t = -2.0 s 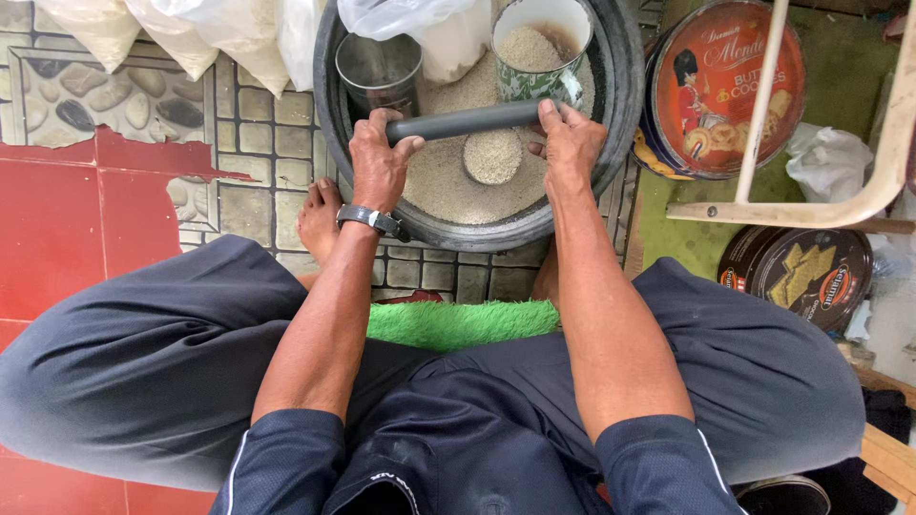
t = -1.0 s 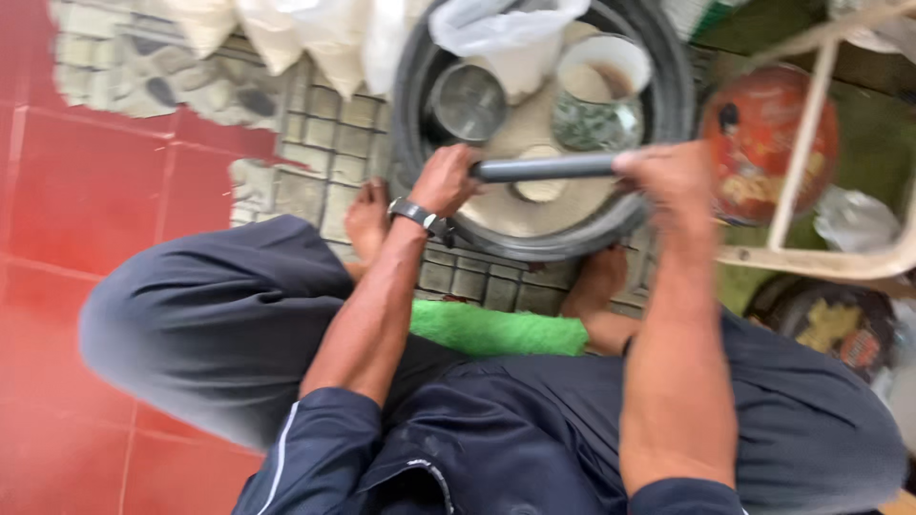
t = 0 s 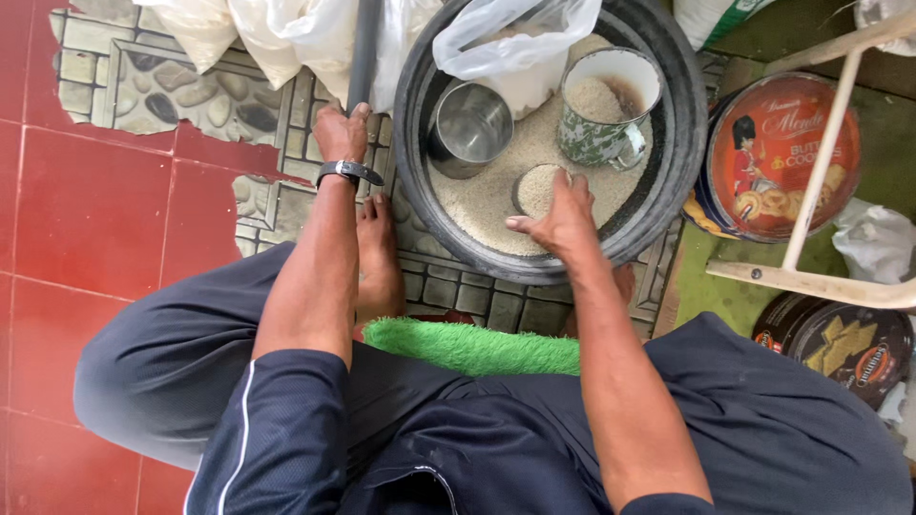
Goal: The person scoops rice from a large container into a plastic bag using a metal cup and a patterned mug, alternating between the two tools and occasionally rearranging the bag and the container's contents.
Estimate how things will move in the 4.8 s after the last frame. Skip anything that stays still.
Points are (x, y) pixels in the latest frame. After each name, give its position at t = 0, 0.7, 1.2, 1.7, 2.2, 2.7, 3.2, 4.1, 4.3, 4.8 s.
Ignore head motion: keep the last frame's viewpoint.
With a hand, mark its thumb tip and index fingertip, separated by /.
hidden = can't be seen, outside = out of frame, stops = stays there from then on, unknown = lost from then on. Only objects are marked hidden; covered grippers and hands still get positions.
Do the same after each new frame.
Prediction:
grey plastic pipe: (365, 50) (363, 106) stops
tall dark metal cup: (540, 192) (566, 176) (597, 181) (590, 183) (567, 175) (601, 161) (621, 157) (622, 162) (612, 159) (615, 151)
wide steel cup: (471, 127) (486, 139) (514, 167) (513, 178) (508, 178) (508, 178) (521, 175) (524, 189) stops
left hand: (365, 106)/(351, 117) (456, 139)/(445, 115) (492, 182)/(481, 164) (562, 136)/(568, 147) (551, 149)/(552, 161) (494, 117)/(470, 144) (501, 191)/(492, 180) (433, 131)/(435, 130) (422, 171)/(419, 138) (418, 173)/(414, 132)
right hand: (502, 221)/(562, 167) (538, 192)/(600, 150) (572, 205)/(637, 151) (561, 214)/(631, 141) (603, 189)/(583, 177) (630, 175)/(616, 155) (648, 163)/(655, 148) (633, 167)/(673, 152) (621, 166)/(666, 147) (622, 164)/(676, 137)

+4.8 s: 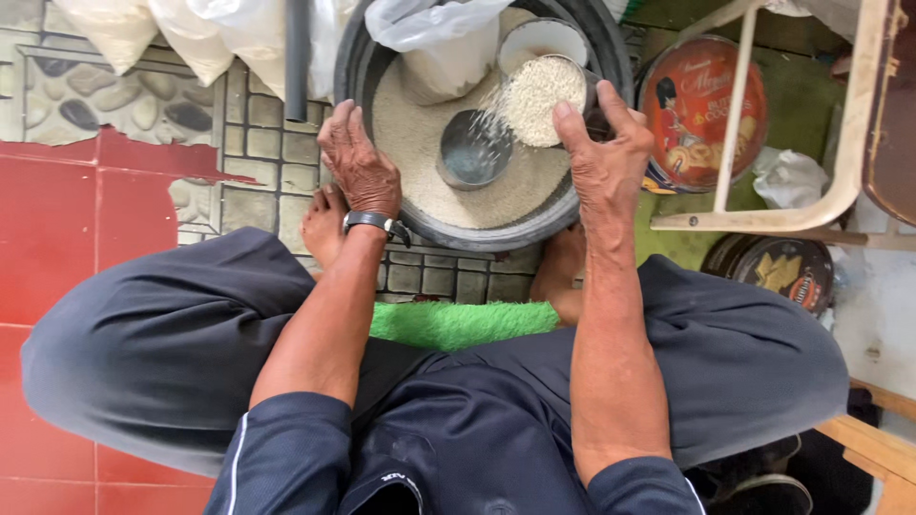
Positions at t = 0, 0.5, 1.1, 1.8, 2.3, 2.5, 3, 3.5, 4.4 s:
tall dark metal cup: (552, 103) (553, 101) (567, 97) (571, 93) (587, 90) (593, 91) (588, 90) (600, 89) (596, 87)

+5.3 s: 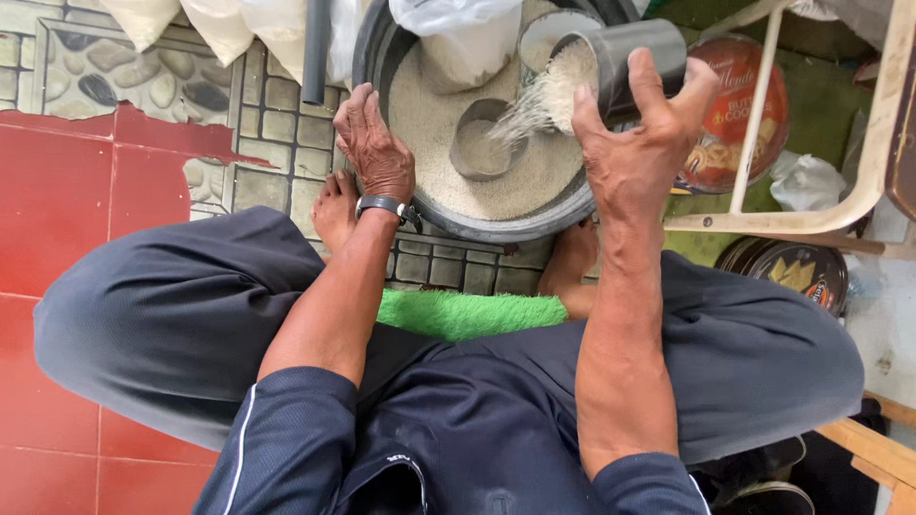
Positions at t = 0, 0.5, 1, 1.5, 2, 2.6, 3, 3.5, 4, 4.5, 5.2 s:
tall dark metal cup: (623, 69) (616, 64) (637, 61) (646, 61) (634, 58) (644, 53) (635, 50) (638, 59) (630, 61) (635, 57) (634, 54)
right hand: (585, 91)/(633, 55) (573, 89)/(622, 53) (591, 90)/(641, 51) (598, 85)/(651, 46) (584, 78)/(636, 45) (597, 66)/(655, 32) (585, 71)/(641, 31) (591, 75)/(645, 39) (585, 76)/(636, 39) (594, 70)/(640, 32) (588, 64)/(628, 9)

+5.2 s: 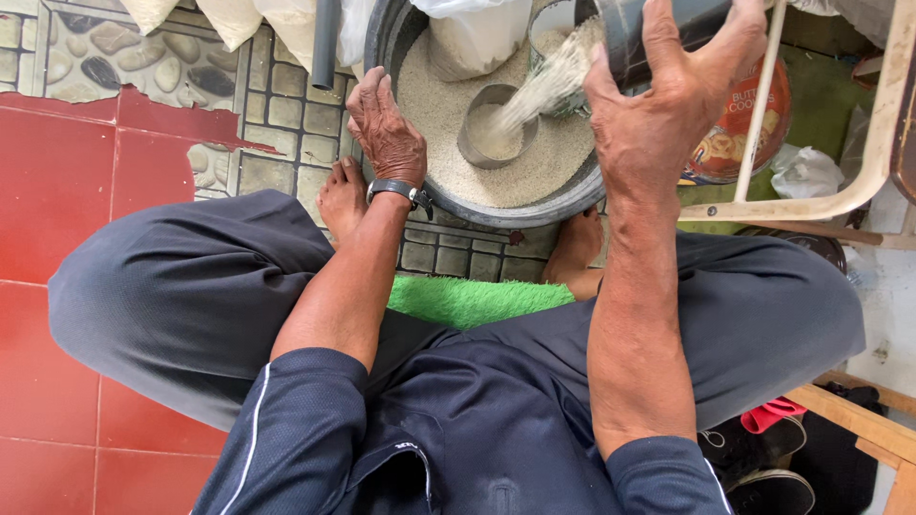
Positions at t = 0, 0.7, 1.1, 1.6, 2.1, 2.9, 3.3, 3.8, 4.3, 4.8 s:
tall dark metal cup: (655, 29) (658, 25) (656, 33) (664, 24) (664, 25) (649, 35) (677, 37) (698, 37) (564, 86) (496, 163)
wide steel cup: (497, 126) (497, 126) (497, 126) (497, 126) (497, 126) (497, 126) (501, 121) (442, 102) (445, 87) (445, 87)
green patterned enamel mug: (558, 40) (558, 40) (558, 40) (558, 40) (558, 40) (558, 40) (558, 40) (558, 40) (558, 40) (581, 45)
left hand: (396, 116)/(389, 77) (396, 118)/(389, 77) (396, 115)/(388, 77) (397, 120)/(388, 76) (394, 119)/(389, 78) (372, 95)/(366, 62) (490, 126)/(463, 112) (419, 119)/(420, 129) (431, 46)/(415, 53) (463, 157)/(463, 163)
right hand: (607, 40)/outside (599, 33)/outside (598, 50)/outside (608, 14)/outside (606, 22)/outside (595, 44)/outside (617, 56)/(680, 29) (636, 48)/(710, 17) (575, 80)/(607, 75) (625, 65)/(624, 103)

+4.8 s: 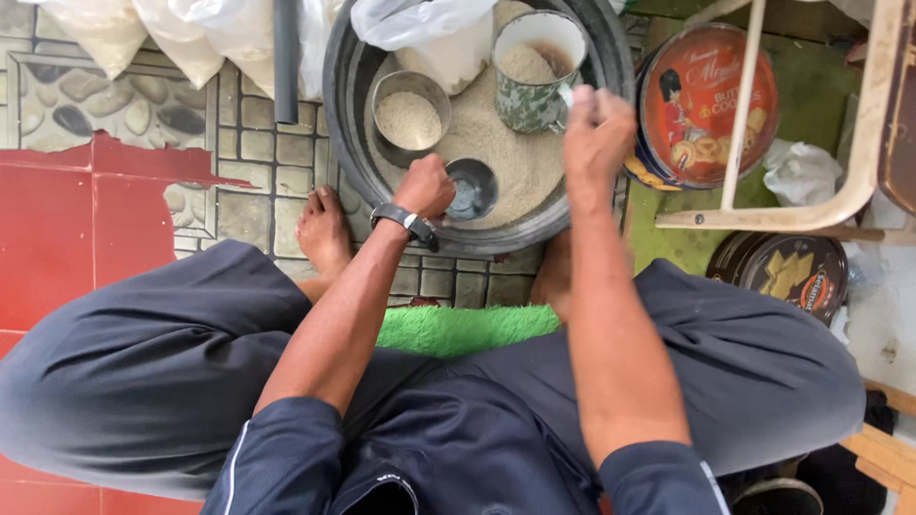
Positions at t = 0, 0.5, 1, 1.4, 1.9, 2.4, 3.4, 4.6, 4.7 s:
tall dark metal cup: (468, 190) (443, 180) (444, 181) (448, 181) (457, 184) (489, 178) stops
green patterned enamel mug: (538, 72) (527, 84) (538, 99) (516, 151) (533, 122) (589, 116) (606, 116) (591, 114) (591, 112)
left hand: (436, 184)/(437, 189) (421, 183)/(418, 188) (421, 181)/(417, 187) (431, 180)/(422, 180) (434, 182)/(432, 186) (479, 204)/(469, 197) (412, 182)/(416, 186) (414, 187)/(420, 185) (414, 187)/(420, 180)
right hand: (587, 87)/(590, 124) (550, 82)/(566, 104) (549, 153)/(545, 165) (500, 199)/(520, 188) (575, 132)/(587, 141) (634, 127)/(665, 137) (602, 118)/(683, 142) (590, 127)/(666, 134) (591, 124)/(659, 127)

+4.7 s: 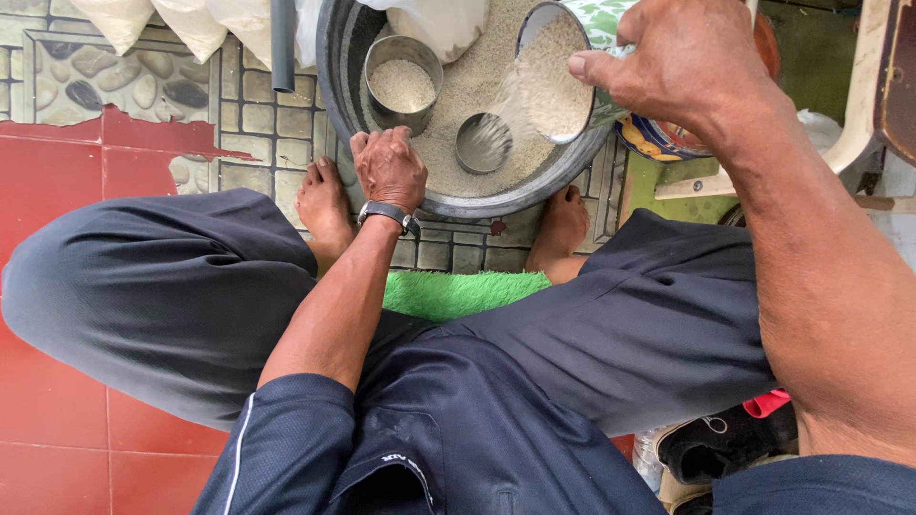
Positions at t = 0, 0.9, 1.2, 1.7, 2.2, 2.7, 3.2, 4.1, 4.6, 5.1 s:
green patterned enamel mug: (580, 66) (569, 67) (566, 66) (575, 59) (564, 64) (578, 33) (578, 40) (579, 35) (576, 38) (556, 46)
right hand: (573, 67)/(643, 71) (560, 75)/(619, 59) (557, 76)/(628, 76) (568, 68)/(646, 70) (545, 79)/(607, 67) (538, 71)/(625, 70) (534, 75)/(613, 64) (542, 68)/(622, 52) (535, 80)/(606, 51) (523, 88)/(601, 67)

